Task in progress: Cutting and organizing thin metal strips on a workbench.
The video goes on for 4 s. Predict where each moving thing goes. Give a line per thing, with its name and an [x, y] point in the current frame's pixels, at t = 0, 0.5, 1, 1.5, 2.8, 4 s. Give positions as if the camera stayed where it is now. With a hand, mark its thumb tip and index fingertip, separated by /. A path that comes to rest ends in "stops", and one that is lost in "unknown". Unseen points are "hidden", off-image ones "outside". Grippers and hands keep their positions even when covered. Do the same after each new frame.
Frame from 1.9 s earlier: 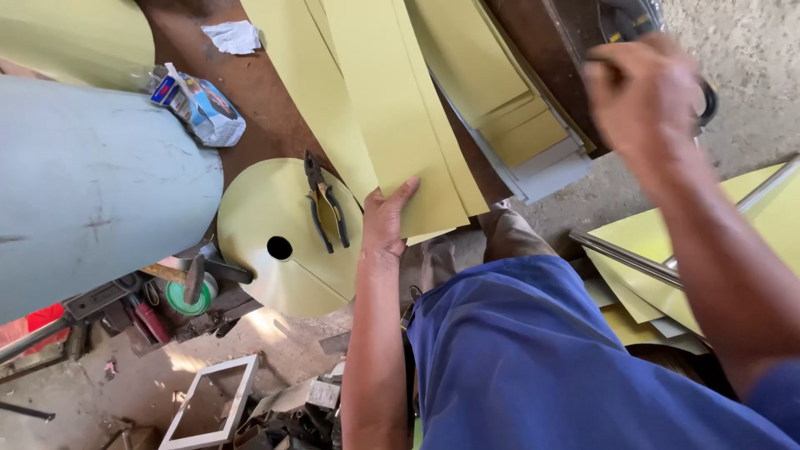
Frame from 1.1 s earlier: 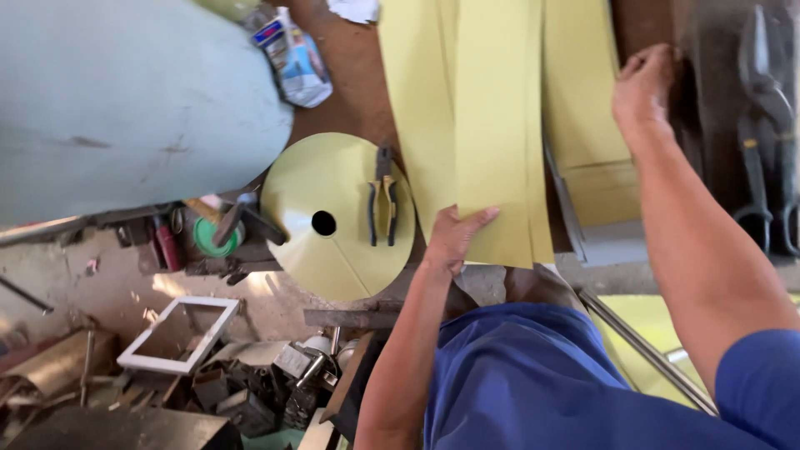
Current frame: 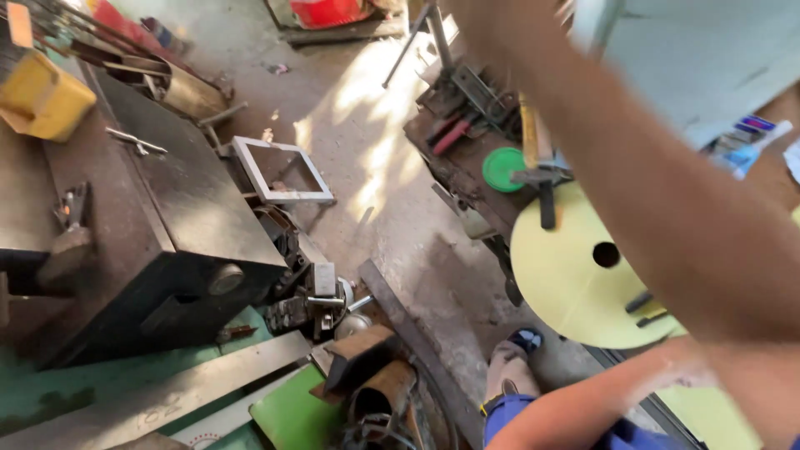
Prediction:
bunch of yellow metal strips: [712, 413] outside outside outside outside outside
left hand: [687, 299]/[677, 289] [723, 368]/[715, 362] outside [717, 349]/[709, 353] outside/[775, 375] [728, 325]/[708, 339]
right hand: [417, 149]/[414, 147] outside outside outside/[781, 387] outside outside

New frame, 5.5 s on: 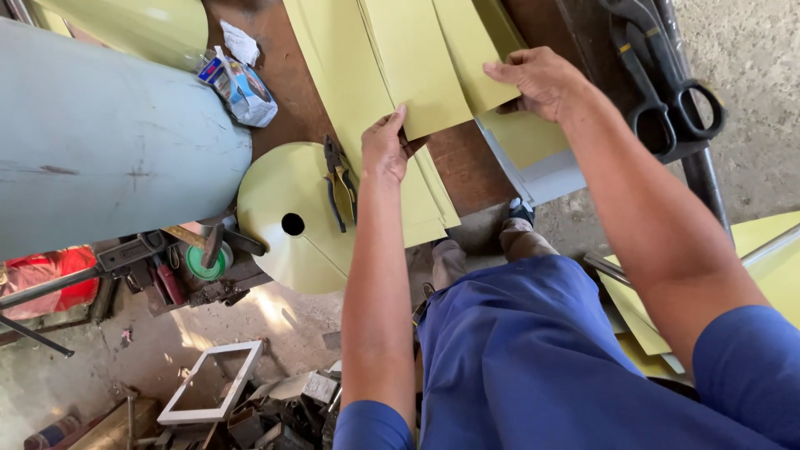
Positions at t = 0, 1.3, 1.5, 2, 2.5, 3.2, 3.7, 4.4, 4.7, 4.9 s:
yellow metal strip: [412, 63] [356, 82] [356, 82] [356, 82] hidden hidden hidden hidden hidden hidden
small bunch of yellow metal strips: hidden [483, 70] [487, 61] [470, 40] [419, 46] [345, 105] [346, 79] stops
yellow metal strip: hidden hidden hidden hidden hidden hidden [445, 59] [419, 71] [419, 72] [432, 76]
yellow metal strip: hidden hidden hidden hidden hidden hidden [525, 67] [497, 68] [499, 63] [504, 63]
left hand: [401, 103]/[408, 107] [434, 155]/[429, 153] [480, 97]/[466, 104] [458, 96]/[454, 102] [417, 110]/[417, 109] [387, 211]/[377, 209] [467, 121]/[446, 125] [420, 133]/[418, 135] [419, 134]/[418, 137] [435, 136]/[436, 140]
right hand: [485, 65]/[486, 68] [519, 110]/[532, 96] [525, 93]/[545, 70] [524, 68]/[524, 76] [467, 88]/[470, 93] [434, 192]/[446, 186] [500, 147]/[517, 115] [528, 114]/[564, 94] [544, 95]/[563, 86] [548, 82]/[556, 76]

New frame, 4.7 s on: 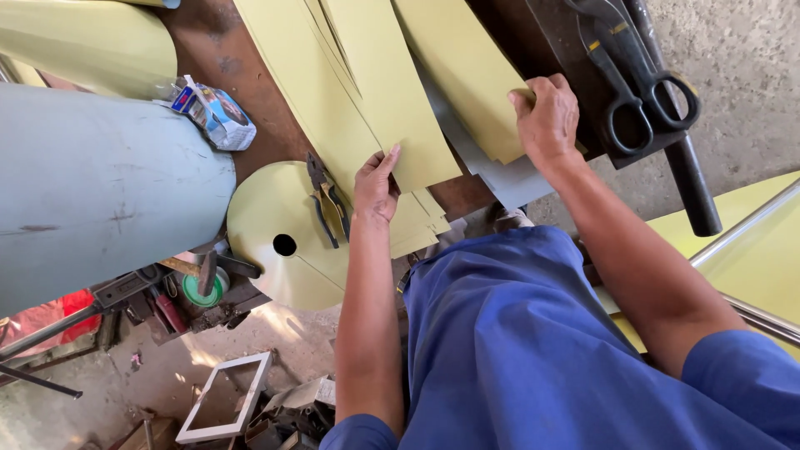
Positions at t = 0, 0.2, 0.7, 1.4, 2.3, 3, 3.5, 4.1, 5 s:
yellow metal strip: [390, 87] [402, 90] [334, 109] [319, 120] hidden hidden hidden hidden hidden
yellow metal strip: [465, 72] [469, 74] [452, 69] [408, 97] [326, 128] stops
grey and yellow metal strip: hidden hidden hidden hidden [437, 86] [437, 86] [437, 86] [440, 95] [537, 103]
left hand: [396, 148]/[396, 150] [412, 149]/[414, 151] [361, 169]/[356, 163] [396, 169]/[381, 167] [352, 187]/[358, 189] [347, 195]/[353, 192] [356, 196]/[362, 194] [343, 195]/[353, 213] [446, 86]/[462, 58]
right hand: [513, 98]/[530, 88] [513, 87]/[521, 81] [459, 134]/[465, 146] [464, 147]/[475, 140] [468, 175]/[504, 114] [477, 170]/[504, 121] [479, 167]/[508, 115] [481, 157]/[510, 109] [589, 118]/[586, 96]

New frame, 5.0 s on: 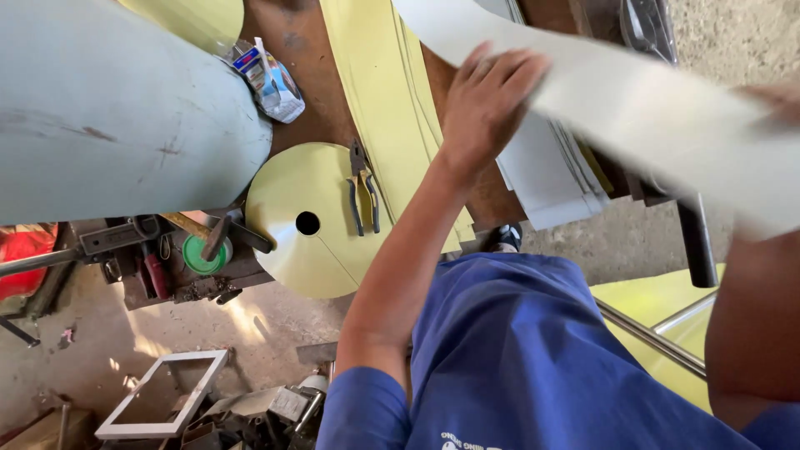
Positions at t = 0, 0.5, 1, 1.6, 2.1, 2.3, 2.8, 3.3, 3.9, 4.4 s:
grey and yellow metal strip: [612, 100] [488, 51] [378, 89] [483, 3] stops
stack of grey and yellow metal strips: [544, 156] [544, 156] [544, 156] [544, 156] [534, 73] [537, 70] [531, 77] [511, 68] [507, 81] [500, 71]
right hand: [646, 128]/[641, 112] [528, 144]/[554, 67] [417, 136]/[426, 158] [499, 143]/[525, 117] [517, 172]/[565, 135] [514, 180]/[557, 139] [522, 170]/[573, 131] [517, 177]/[564, 139] [569, 172]/[593, 174] [550, 176]/[558, 176]

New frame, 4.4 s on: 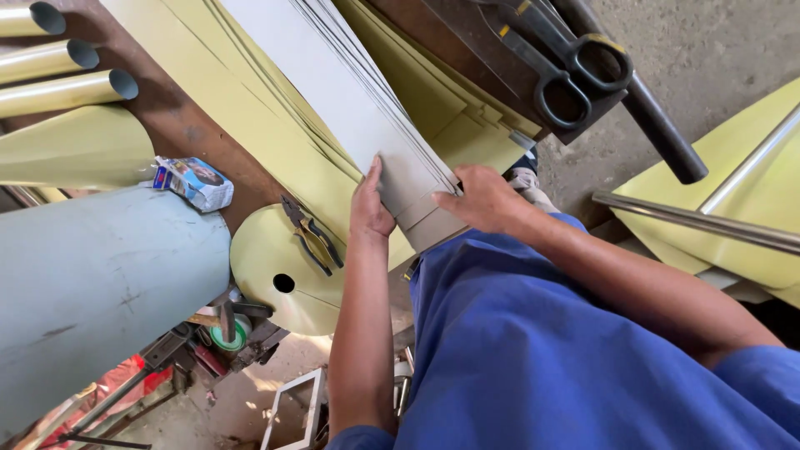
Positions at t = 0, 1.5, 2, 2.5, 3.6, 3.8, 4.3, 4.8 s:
stack of grey and yellow metal strips: [350, 106] [244, 150] [251, 143] [369, 90] [413, 94] stops
few yellow metal strips: hidden hidden hidden hidden hidden hidden [365, 121] [320, 151]
left hand: [374, 158]/[388, 153] [331, 179]/[288, 174] unknown

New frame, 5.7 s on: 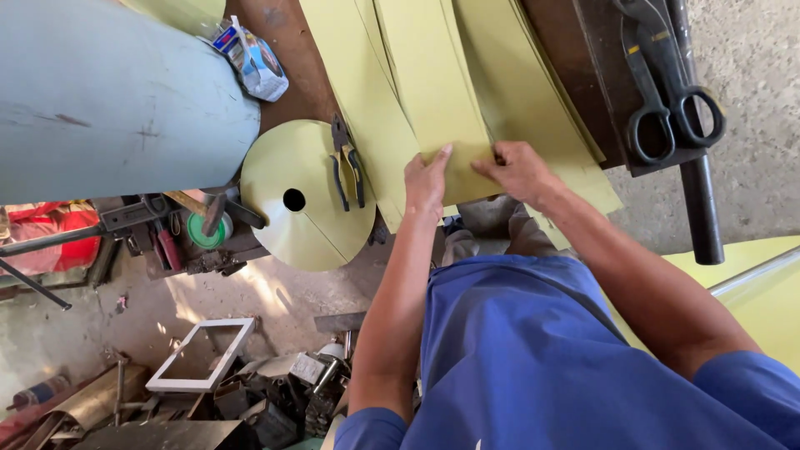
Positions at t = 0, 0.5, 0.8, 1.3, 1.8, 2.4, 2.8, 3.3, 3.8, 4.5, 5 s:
few yellow metal strips: [435, 94] [358, 109] [367, 94] [367, 94] [367, 94] hidden hidden hidden hidden hidden hidden
few yellow metal strips: hidden hidden hidden [463, 92] [476, 97] [379, 95] [387, 85] stops
yellow metal strip: hidden hidden hidden hidden hidden hidden hidden [495, 96] [498, 114] [460, 106] [451, 95]
left hand: [448, 144]/[440, 155] [381, 168]/[374, 176] [409, 162]/[388, 160] [466, 165]/[455, 172] [477, 158]/[470, 163] [405, 162]/[393, 167] [466, 182]/[457, 190] [529, 192]/[527, 209] [516, 192]/[510, 202] [461, 171]/[465, 182] [464, 157]/[467, 160]
right hand: [473, 163]/[476, 165] [406, 183]/[418, 184] [483, 178]/[501, 151] [514, 184]/[531, 155] [526, 162]/[537, 162] [430, 180]/[442, 183] [562, 192]/[584, 167] [537, 226]/[581, 190] [565, 194]/[566, 196] [583, 169]/[586, 170] [590, 176]/[600, 170]

